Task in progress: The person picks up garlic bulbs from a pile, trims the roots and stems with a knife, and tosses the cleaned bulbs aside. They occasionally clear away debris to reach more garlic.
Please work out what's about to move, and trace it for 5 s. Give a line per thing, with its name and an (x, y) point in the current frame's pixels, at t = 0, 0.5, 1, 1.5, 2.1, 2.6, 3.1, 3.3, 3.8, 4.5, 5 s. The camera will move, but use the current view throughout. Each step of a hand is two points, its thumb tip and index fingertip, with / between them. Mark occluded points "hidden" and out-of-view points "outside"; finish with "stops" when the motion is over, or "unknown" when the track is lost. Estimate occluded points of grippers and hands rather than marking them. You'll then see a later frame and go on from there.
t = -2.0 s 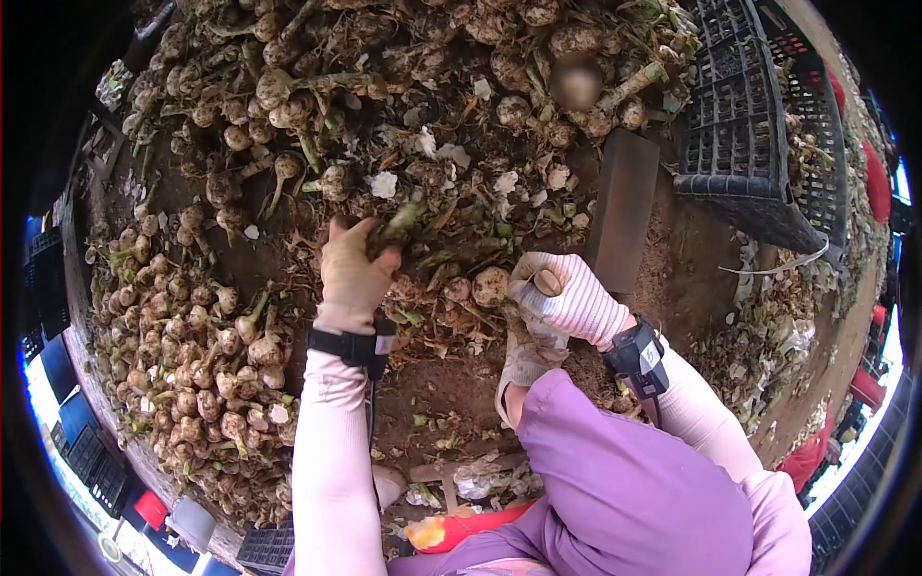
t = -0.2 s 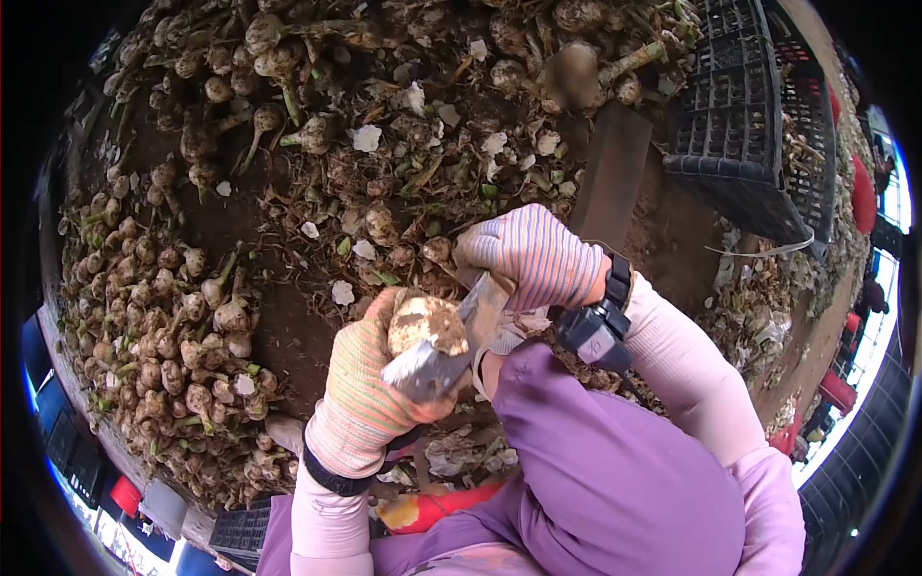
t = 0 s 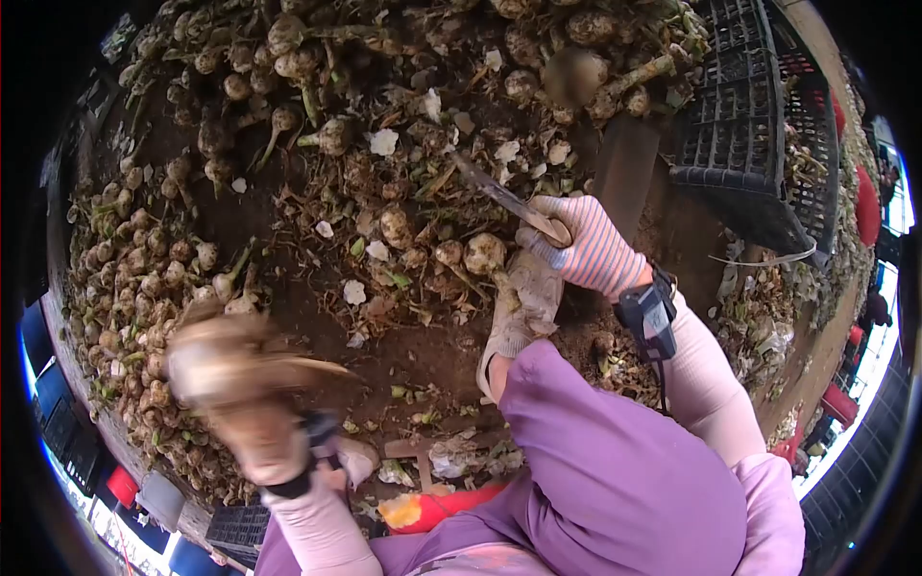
curved knife with wooden handle: (507, 200) (552, 206) (537, 218) (467, 302) (480, 358) (497, 268) (435, 363) (449, 340) (465, 295) (470, 281) (510, 220)
large round garlic bulb: (484, 253) (484, 253) (490, 258) (430, 265) (463, 314) (473, 390) (433, 300) (447, 306) (433, 347) (377, 317) hidden
left hand: (201, 399)/(221, 338) (502, 263)/(445, 229) (488, 295)/(456, 234) (456, 327)/(448, 281) (494, 345)/(497, 316) (482, 460)/(499, 347) (405, 299)/(434, 272) (475, 355)/(473, 300) (425, 319)/(441, 291) (334, 281)/(355, 261) (289, 278)/(279, 236)
right hand: (528, 244)/(527, 231) (546, 251)/(546, 233) (558, 264)/(558, 244) (535, 300)/(518, 268) (518, 326)/(503, 297) (540, 282)/(520, 257) (508, 325)/(485, 299) (514, 314)/(490, 291) (521, 301)/(507, 268) (482, 306)/(483, 293) (497, 283)/(498, 281)

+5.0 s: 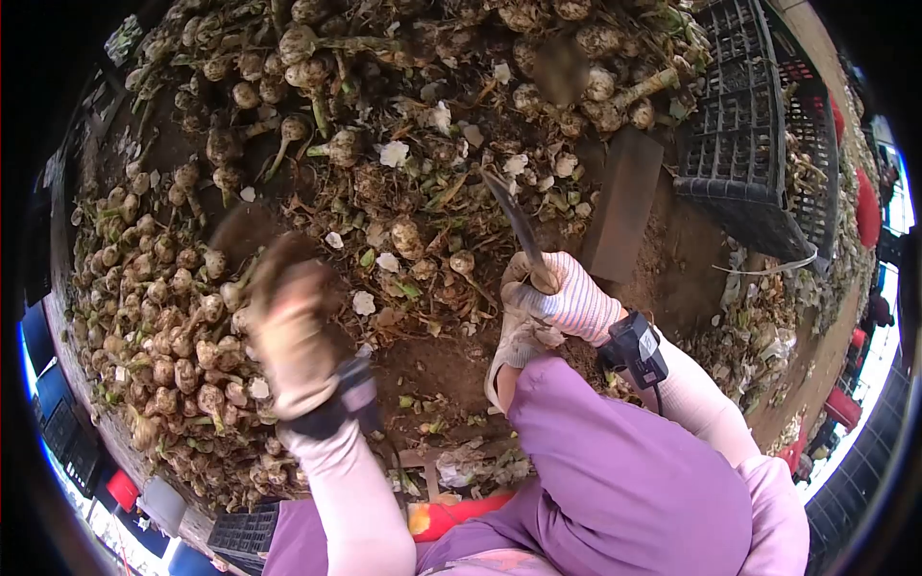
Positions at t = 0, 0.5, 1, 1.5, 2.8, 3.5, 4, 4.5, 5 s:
curved knife with wooden handle: (521, 233) (524, 253) (532, 264) (537, 286) (475, 379) (538, 241) (515, 269) (506, 274) (493, 259)
garlic bulb with green stalk: (406, 238) (431, 275) (361, 288) (346, 310) (450, 341) hidden hidden hidden hidden
pair of trimmed garlic bulbs: hidden hidden hidden hidden (319, 315) (319, 315) (307, 297) (313, 301) (247, 376)
left hand: (303, 289)/(293, 247) (398, 254)/(418, 246) (300, 292)/(360, 237) (297, 290)/(366, 255) (493, 376)/(477, 328) (121, 453)/(127, 405) (333, 306)/(302, 280) (325, 312)/(305, 288) (244, 380)/(235, 364)
right hand: (508, 295)/(509, 293) (525, 296)/(526, 285) (514, 298)/(516, 290) (519, 307)/(520, 302) (504, 325)/(494, 302) (522, 273)/(524, 268) (500, 293)/(499, 291) (493, 303)/(494, 302) (492, 298)/(497, 286)

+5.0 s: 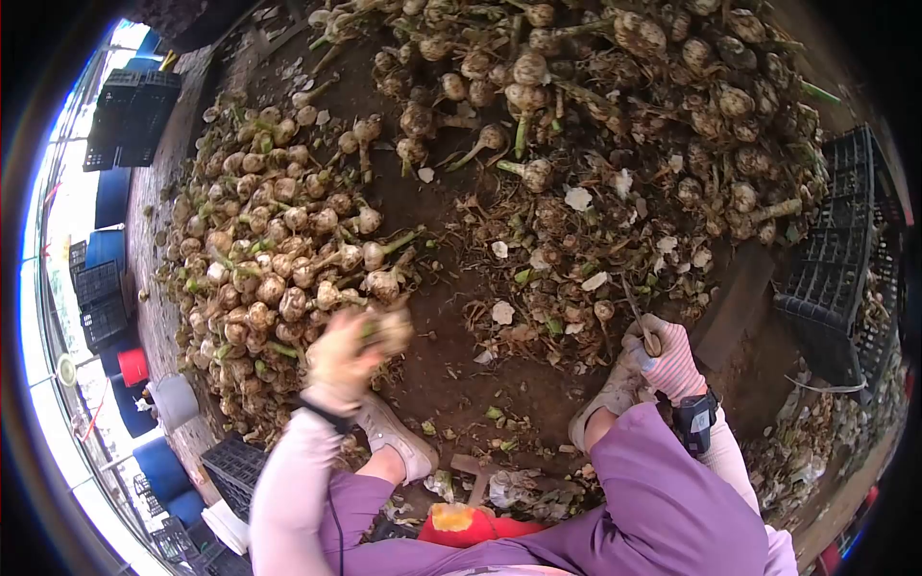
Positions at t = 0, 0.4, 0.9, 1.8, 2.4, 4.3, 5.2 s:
curved knife with wooden handle: (638, 314) (642, 308) (685, 312) (635, 309) (656, 330) (648, 295) (574, 356)
pair of trimmed garlic bulbs: (380, 331) (207, 245) hidden hidden hidden hidden hidden
garlic bulb with long dry stalk: (416, 121) (416, 121) (415, 96) (553, 312) (581, 324) hidden hidden
muddy garlic bulb with roots: hidden hidden hidden hidden (516, 263) (516, 263) (589, 316)
left hand: (375, 333)/(370, 316) (225, 252)/(206, 232) (438, 107)/(391, 104) (556, 314)/(562, 286) (573, 289)/(619, 298) (239, 338)/(257, 306) (596, 352)/(584, 279)
right hand: (627, 345)/(633, 337) (635, 342)/(638, 333) (668, 330)/(677, 327) (641, 343)/(644, 334) (638, 348)/(637, 340) (651, 335)/(651, 329) (635, 359)/(631, 336)

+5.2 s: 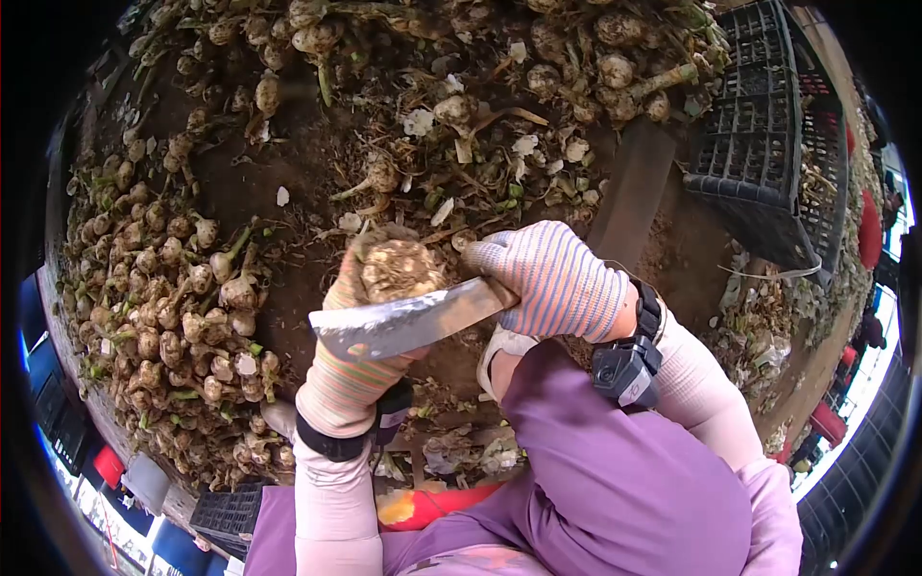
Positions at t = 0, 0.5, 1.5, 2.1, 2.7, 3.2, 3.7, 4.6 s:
curved knife with wooden handle: (415, 318) (477, 349) (473, 247) (484, 246) (515, 234) (428, 325) (524, 197) (435, 297)
muddy garlic bulb with roots: (401, 271) (463, 313) (418, 291) (427, 292) (391, 252) (440, 272) (150, 380) hidden
garlic bulb with thin curved stem: (380, 171) (380, 171) (380, 171) (380, 171) (380, 171) (380, 171) (380, 171) (428, 254)
left hand: (436, 308)/(392, 223) (494, 352)/(468, 299) (381, 272)/(401, 244) (364, 286)/(400, 225) (344, 308)/(379, 196) (417, 280)/(419, 238) (143, 383)/(124, 334) (437, 296)/(406, 216)
right hand: (498, 299)/(482, 273) (510, 304)/(491, 276) (492, 311)/(490, 298) (480, 305)/(474, 290) (503, 303)/(503, 300) (512, 305)/(500, 269) (531, 251)/(533, 237) (516, 290)/(506, 261)

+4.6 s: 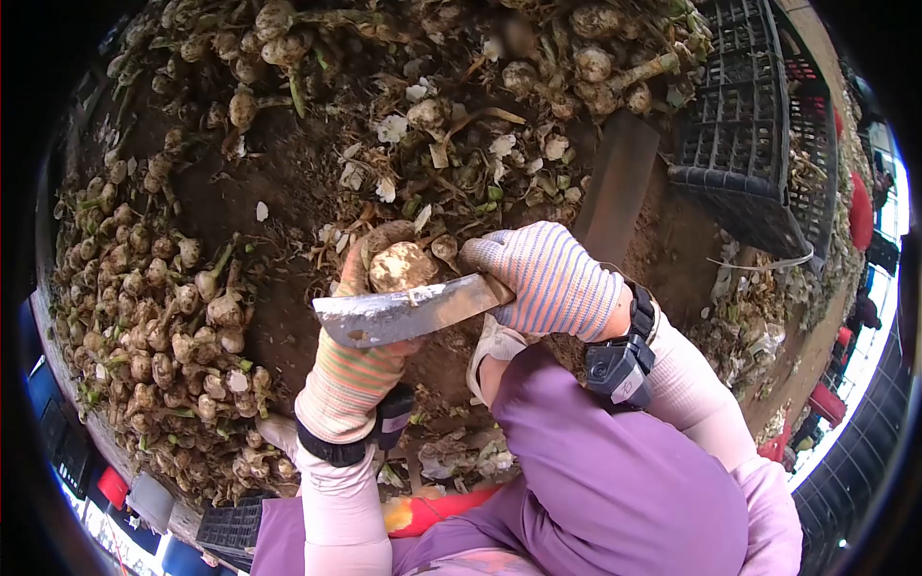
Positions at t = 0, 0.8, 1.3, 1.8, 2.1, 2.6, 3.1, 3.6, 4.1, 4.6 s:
curved knife with wooden handle: (415, 310) (605, 213) (637, 182) (546, 190) (478, 262) (432, 316) (469, 348) (507, 215) (480, 272) (510, 202)
garlic bulb with green stalk: (425, 115) (425, 115) (428, 136) (431, 162) (443, 233) (420, 266) (445, 320) (372, 264) (356, 302) hidden
left hand: (414, 311)/(379, 229) (452, 236)/(454, 209) (592, 82)/(528, 31) (444, 200)/(409, 130) (479, 303)/(420, 189) (387, 259)/(411, 235) (487, 367)/(452, 304) (353, 298)/(356, 213) (258, 249)/(279, 312) (186, 171)/(186, 152)
right hand: (497, 298)/(485, 269) (571, 228)/(573, 222) (593, 227)/(589, 228) (557, 235)/(559, 226) (542, 280)/(527, 243) (512, 306)/(490, 270) (506, 301)/(491, 276) (513, 263)/(523, 258) (489, 303)/(487, 294) (498, 271)/(495, 268)

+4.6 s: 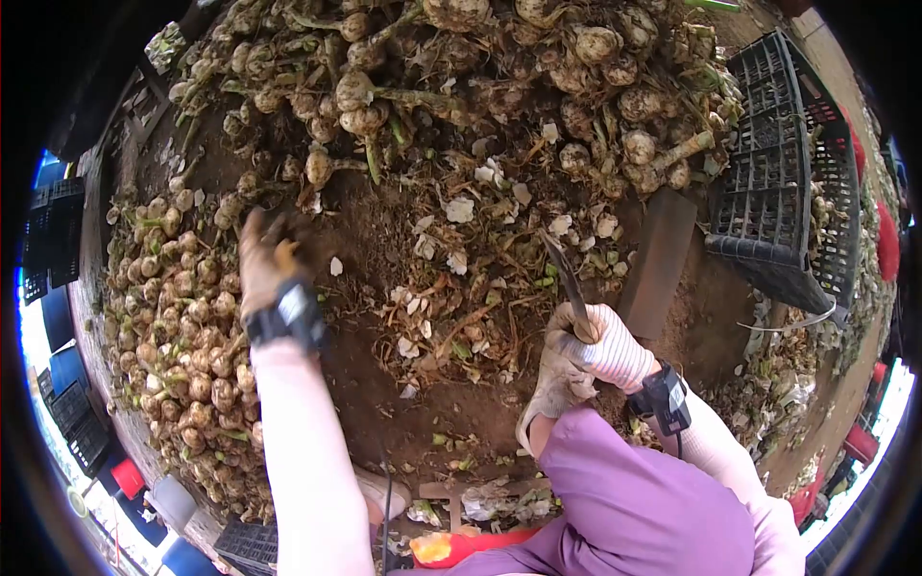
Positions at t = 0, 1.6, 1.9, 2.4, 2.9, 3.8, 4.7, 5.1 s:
curved knife with wooden handle: (568, 284) (535, 330) (535, 305) (546, 341) (563, 303) (583, 312) (643, 272) (643, 275)
brownish garlic bulb with stalk: (318, 166) (497, 430) (450, 358) (391, 390) hidden hidden hidden hidden
clump of garlic roots and husks: hidden hidden hidden hidden hidden (418, 240) (564, 185) hidden
left hand: (269, 223)/(266, 202) (511, 471)/(503, 392) (464, 399)/(436, 307) (350, 344)/(357, 372) (209, 258)/(202, 246) (448, 261)/(428, 219) (588, 194)/(580, 156) (488, 123)/(480, 102)
right hand: (555, 343)/(552, 340) (572, 346)/(562, 327) (549, 349)/(548, 331) (535, 364)/(531, 354) (557, 351)/(553, 351) (568, 346)/(583, 348) (608, 315)/(609, 323) (609, 312)/(608, 323)

